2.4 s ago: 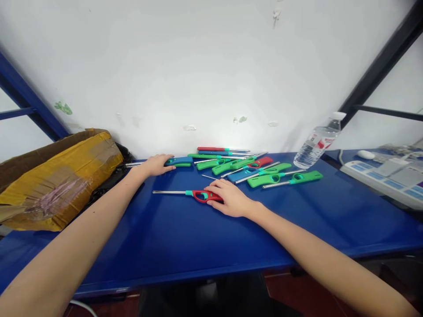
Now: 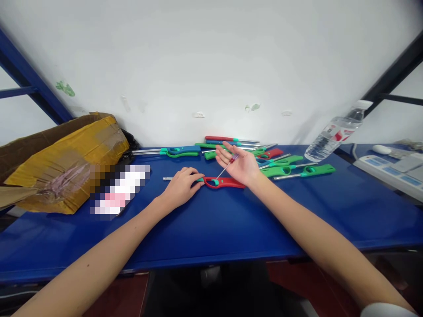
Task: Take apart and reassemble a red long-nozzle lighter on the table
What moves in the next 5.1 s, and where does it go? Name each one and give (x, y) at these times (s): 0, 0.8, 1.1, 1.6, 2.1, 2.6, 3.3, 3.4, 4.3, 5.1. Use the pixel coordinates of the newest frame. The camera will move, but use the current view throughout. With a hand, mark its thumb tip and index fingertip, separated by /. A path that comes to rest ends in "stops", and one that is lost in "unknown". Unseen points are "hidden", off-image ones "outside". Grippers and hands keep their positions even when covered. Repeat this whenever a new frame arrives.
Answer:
red long-nozzle lighter: (211, 182) (212, 182) (211, 181) (206, 176) (206, 177) (201, 186) stops
small screwdriver: (227, 166) (234, 163) (237, 161) (240, 161) (251, 161) (246, 159) (242, 159) (241, 159) (234, 161) (233, 161)
left hand: (202, 182)/(206, 178) (200, 187)/(201, 180) (198, 183)/(200, 183) (192, 177)/(191, 183) (198, 180)/(199, 167) (207, 190)/(215, 183) stops
right hand: (231, 146)/(224, 144) (246, 134)/(236, 142) (246, 134)/(239, 140) (248, 133)/(243, 139) (258, 136)/(253, 141) (257, 135)/(245, 147) (251, 138)/(237, 153) (251, 137)/(237, 153) (233, 148)/(236, 156) (237, 140)/(234, 149)

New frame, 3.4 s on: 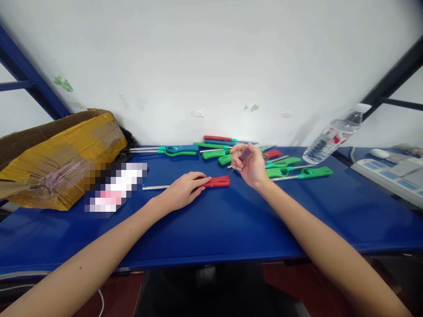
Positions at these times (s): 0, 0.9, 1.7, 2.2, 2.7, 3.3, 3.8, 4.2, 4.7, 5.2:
small screwdriver: (239, 159) (231, 161) (231, 161) (233, 162) (234, 161) (234, 161) (230, 159) (233, 162) stops
right hand: (248, 138)/(235, 153) (230, 149)/(233, 156) (235, 141)/(232, 150) (238, 138)/(236, 149) (247, 133)/(241, 158) (239, 134)/(237, 154) (231, 135)/(232, 148) (236, 134)/(233, 148) (238, 134)/(238, 153) (240, 133)/(240, 153)

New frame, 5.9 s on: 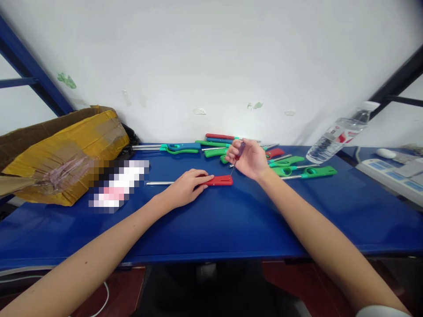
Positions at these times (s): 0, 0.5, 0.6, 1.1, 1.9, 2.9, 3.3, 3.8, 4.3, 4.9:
small screwdriver: (237, 158) (234, 158) (235, 158) (235, 158) (239, 158) (235, 158) (236, 158) (238, 158) (234, 160) (212, 186)
left hand: (205, 185)/(215, 177) (205, 185)/(215, 177) (205, 185)/(215, 177) (205, 185)/(215, 178) (205, 185)/(212, 172) (208, 188)/(215, 180) (209, 187)/(213, 179) (206, 186)/(213, 179) (206, 187)/(213, 178) (204, 189)/(208, 189)
right hand: (241, 134)/(243, 147) (236, 136)/(236, 148) (235, 134)/(239, 153) (239, 132)/(241, 152) (244, 133)/(243, 145) (236, 134)/(238, 150) (239, 135)/(244, 154) (244, 129)/(242, 149) (243, 134)/(237, 160) (202, 196)/(209, 199)

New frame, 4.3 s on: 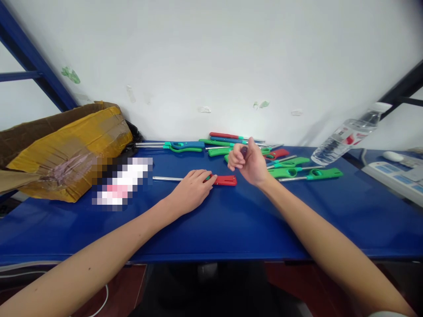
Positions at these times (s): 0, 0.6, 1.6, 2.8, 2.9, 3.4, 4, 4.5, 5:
small screwdriver: (241, 159) (217, 185) (217, 184) (248, 156) (250, 156) (246, 156) (239, 156) (241, 158) (243, 158)
left hand: (210, 186)/(216, 178) (208, 189)/(211, 188) (208, 182)/(203, 186) (214, 190)/(217, 176) stops
right hand: (251, 133)/(243, 160) (206, 195)/(213, 199) (202, 197)/(215, 192) (248, 139)/(243, 146) (251, 137)/(245, 145) (246, 138)/(241, 146) (248, 133)/(242, 149) (248, 132)/(244, 149) (252, 131)/(248, 150)

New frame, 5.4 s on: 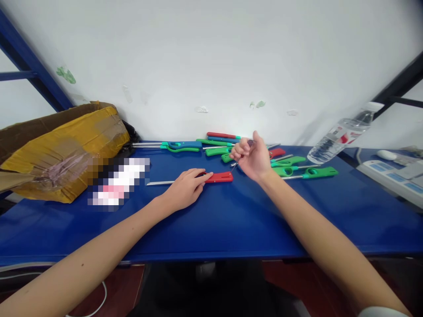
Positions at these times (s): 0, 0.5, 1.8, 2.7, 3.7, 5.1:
small screwdriver: (242, 156) (237, 156) (232, 166) (229, 166) stops
left hand: (202, 183)/(213, 174) (203, 184)/(213, 174) (200, 181)/(210, 172) (199, 181)/(210, 172) (199, 189)/(202, 178) (202, 185)/(204, 177)
right hand: (253, 126)/(249, 151) (246, 128)/(239, 147) (230, 170)/(229, 171) (229, 166)/(229, 169) (232, 176)/(226, 169) (217, 186)/(212, 179)

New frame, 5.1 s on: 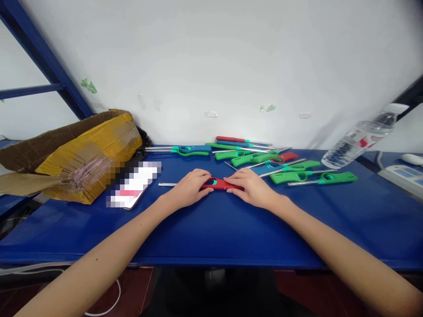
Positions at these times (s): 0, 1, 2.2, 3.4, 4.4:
red long-nozzle lighter: (211, 183) (216, 184) (220, 184) (225, 184) (225, 184)
left hand: (213, 189)/(214, 181) (203, 189)/(209, 185) (209, 188)/(213, 186) (203, 182)/(203, 182) (207, 186)/(208, 183)
right hand: (228, 190)/(222, 183) (232, 188)/(225, 177) (215, 188)/(212, 182) (217, 187)/(216, 180) (218, 190)/(217, 173)

